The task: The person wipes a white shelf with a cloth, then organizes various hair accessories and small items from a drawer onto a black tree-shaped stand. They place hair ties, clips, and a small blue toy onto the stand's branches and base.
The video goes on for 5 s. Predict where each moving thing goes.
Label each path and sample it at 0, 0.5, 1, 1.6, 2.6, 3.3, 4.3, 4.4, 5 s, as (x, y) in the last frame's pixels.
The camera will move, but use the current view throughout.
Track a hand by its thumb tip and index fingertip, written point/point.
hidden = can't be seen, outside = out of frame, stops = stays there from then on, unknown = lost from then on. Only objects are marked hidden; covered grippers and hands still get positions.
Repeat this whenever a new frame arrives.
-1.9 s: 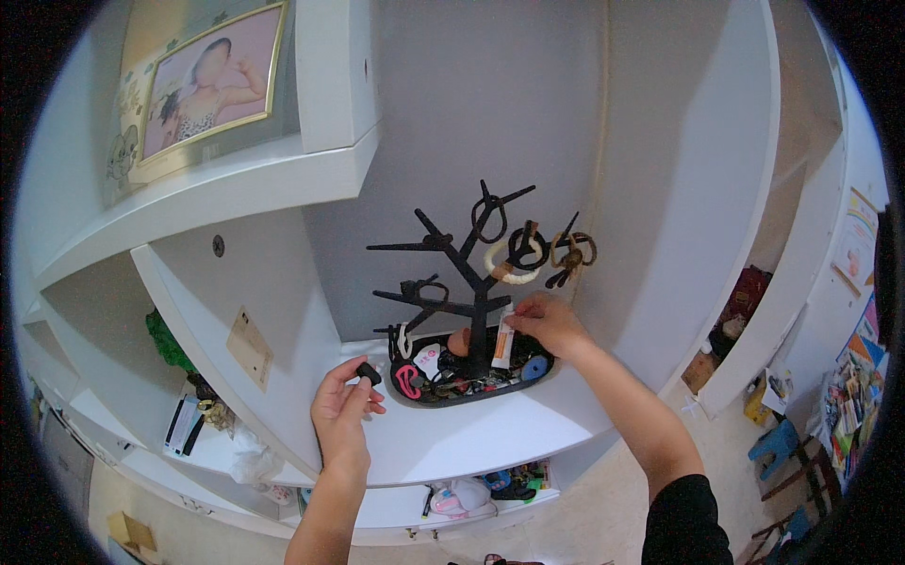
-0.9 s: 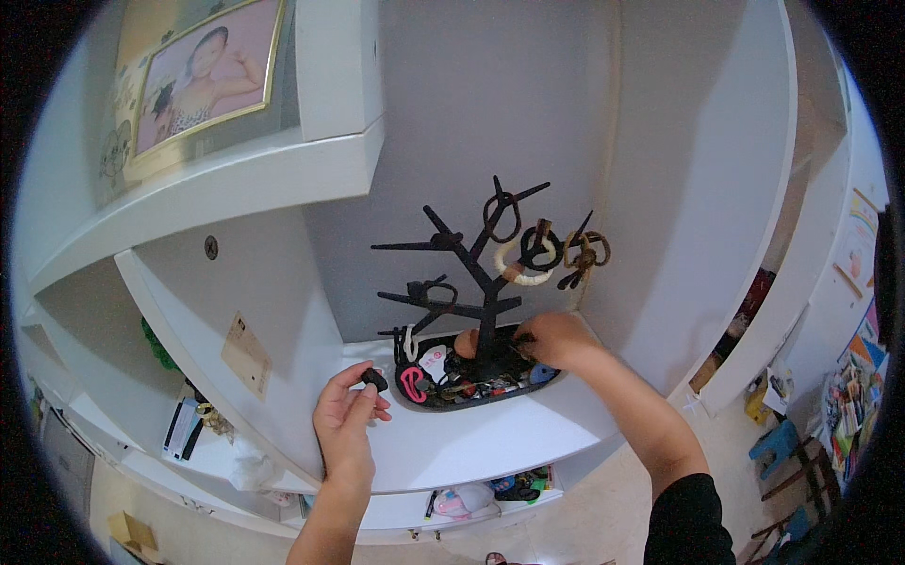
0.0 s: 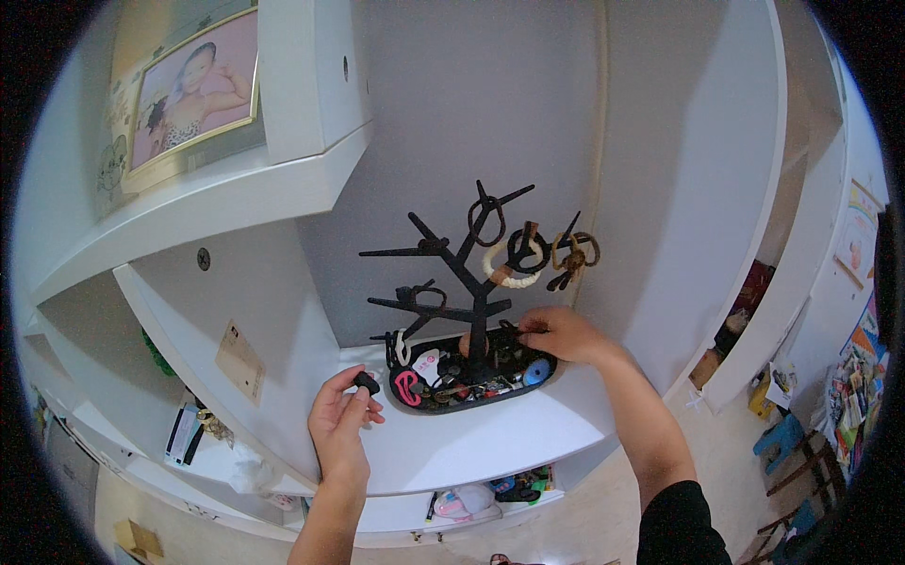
black hair tie: (511, 335) (516, 318) (524, 324) (551, 363) (573, 243) (581, 239) stops
orange makeup sponge: (470, 345) (470, 345) (470, 345) (470, 345) (470, 345) (470, 345) (562, 313) (565, 316) hidden
right hand: (523, 341)/(522, 332) (529, 317)/(522, 318) (538, 324)/(533, 319) (560, 357)/(554, 351) (594, 253)/(588, 239) (589, 323)/(583, 305) (561, 309)/(570, 304) (562, 313)/(572, 308) (533, 354)/(529, 341)

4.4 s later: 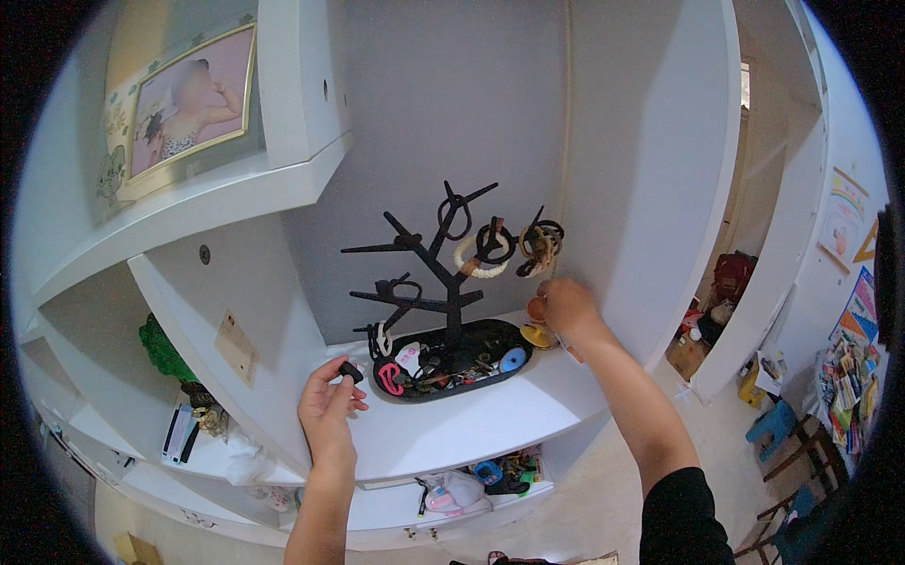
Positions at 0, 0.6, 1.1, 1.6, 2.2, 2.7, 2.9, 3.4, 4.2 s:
hair clip with red ornament: hidden (465, 367) (468, 369) (468, 343) (474, 358) (473, 377) stops
hair clip with round silver ornament: hidden hidden hidden hidden hidden hidden hidden (482, 349) (435, 379)
right hand: (536, 306)/(546, 301) (509, 345)/(506, 334) (501, 346)/(494, 341) (493, 350)/(490, 342) (499, 359)/(494, 350) (508, 332)/(505, 325) (501, 342)/(498, 333) (489, 353)/(489, 347) (453, 378)/(450, 365)

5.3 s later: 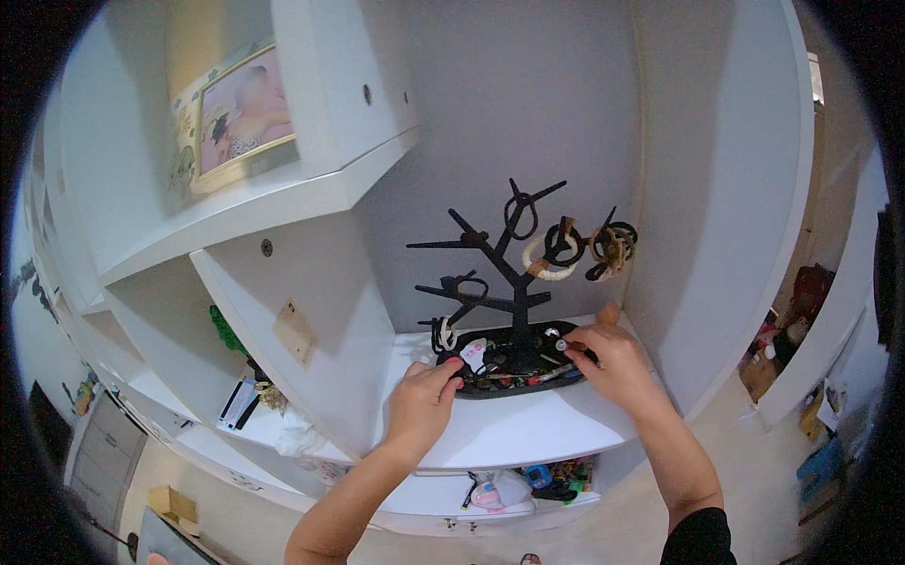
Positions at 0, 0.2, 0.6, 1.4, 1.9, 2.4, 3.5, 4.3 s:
hair clip with round silver ornament: (563, 345) (567, 343) (568, 346) (566, 350) (566, 347) (547, 355) hidden hidden
left hand: (455, 382)/(459, 364) (454, 380)/(456, 369) (461, 372)/(467, 370) (467, 363)/(472, 360) (487, 351)/(480, 341) (478, 385)/(475, 371) (455, 397)/(462, 377) (455, 398)/(463, 383)
right hand: (575, 352)/(575, 340) (577, 352)/(579, 340) (579, 355)/(580, 342) (576, 358)/(576, 346) (576, 357)/(577, 345) (568, 360)/(559, 348) (622, 347)/(614, 340) (549, 339)/(544, 329)

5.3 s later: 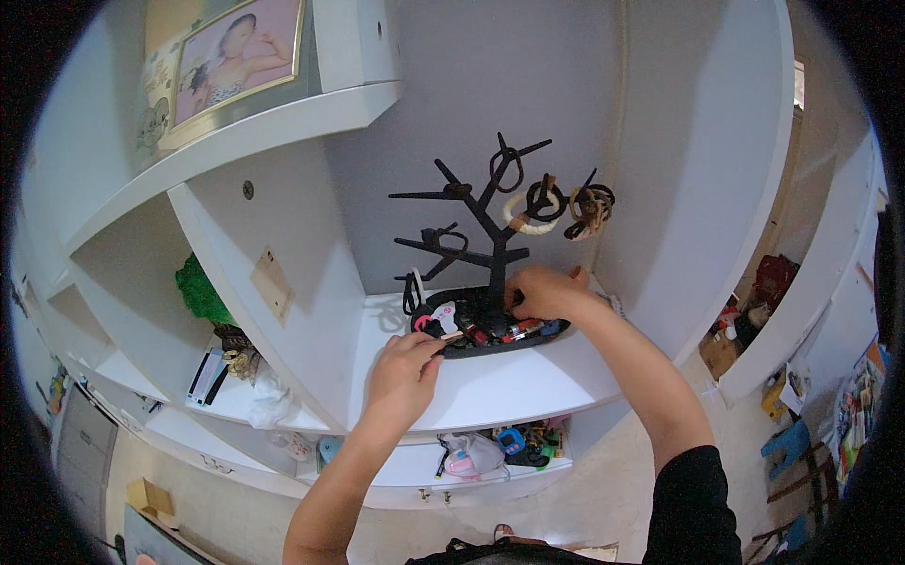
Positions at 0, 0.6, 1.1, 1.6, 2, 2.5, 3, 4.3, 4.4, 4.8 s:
right hand: (521, 315)/(511, 303) (502, 293)/(496, 286) (479, 270)/(467, 277) (528, 284)/(512, 282) (546, 290)/(536, 288) (531, 325)/(534, 312) (529, 326)/(530, 312) (530, 324)/(529, 312) (529, 324)/(527, 312) (537, 310)/(531, 302)

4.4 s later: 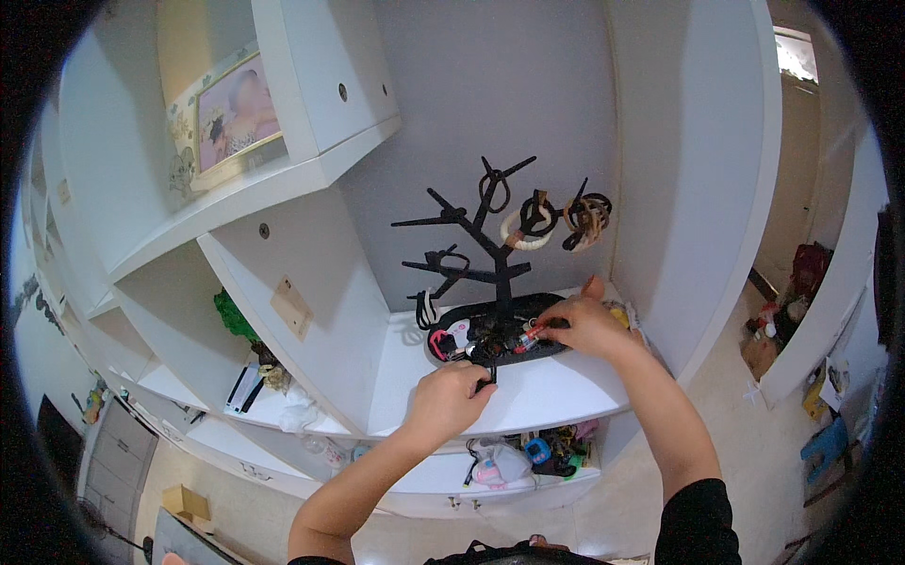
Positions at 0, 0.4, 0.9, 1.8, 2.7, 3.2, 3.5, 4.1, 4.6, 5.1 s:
small red tube: (533, 333) (533, 333) (538, 330) (547, 334) (546, 310) (538, 320) stops
blue digital timer: (537, 451) (537, 451) (537, 451) (537, 451) (537, 451) (537, 451) (537, 451) (539, 448) (553, 453) (557, 441)
left hand: (493, 386)/(486, 377) (463, 341)/(468, 326) (462, 338)/(468, 327) (469, 349)/(474, 339) (439, 334)/(449, 329) (437, 331)/(449, 325) (419, 396)/(434, 391) (404, 475)/(415, 471) (436, 475)/(445, 470) (513, 467)/(512, 435)
right hand: (545, 334)/(545, 323) (552, 320)/(548, 313) (549, 340)/(546, 326) (555, 348)/(544, 330) (548, 309)/(546, 296) (566, 307)/(562, 296) (608, 364)/(604, 350) (543, 455)/(555, 445) (563, 458)/(568, 444) (573, 456)/(581, 430)

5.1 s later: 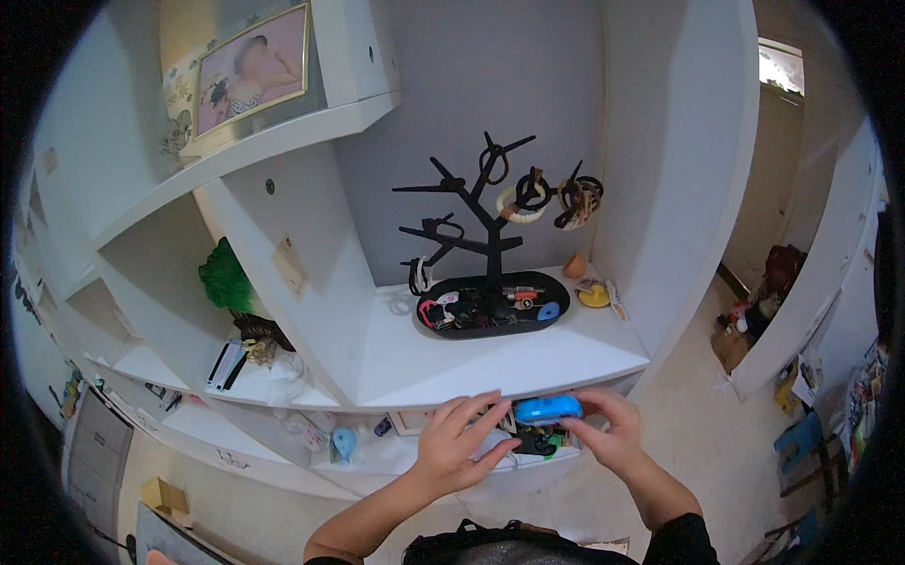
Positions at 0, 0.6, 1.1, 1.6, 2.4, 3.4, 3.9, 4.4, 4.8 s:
blue digital timer: (547, 410) (503, 378) (450, 341) stops
round yellow puff: (594, 295) (594, 295) (594, 295) (594, 295) (588, 295) (551, 281) (568, 269) (532, 279) (520, 298)
left hand: (506, 437)/(505, 403) (507, 401)/(492, 341) (467, 362)/(435, 313) (462, 367)/(432, 317) (464, 370)/(437, 318) unknown
right hand: (563, 426)/(570, 399) (534, 366)/(526, 354) (575, 271)/(577, 262) (581, 266)/(587, 259) (600, 302)/(587, 278) (556, 277)/(551, 273) (573, 258)/(567, 254) (550, 279)/(547, 272) (554, 306)/(540, 303)

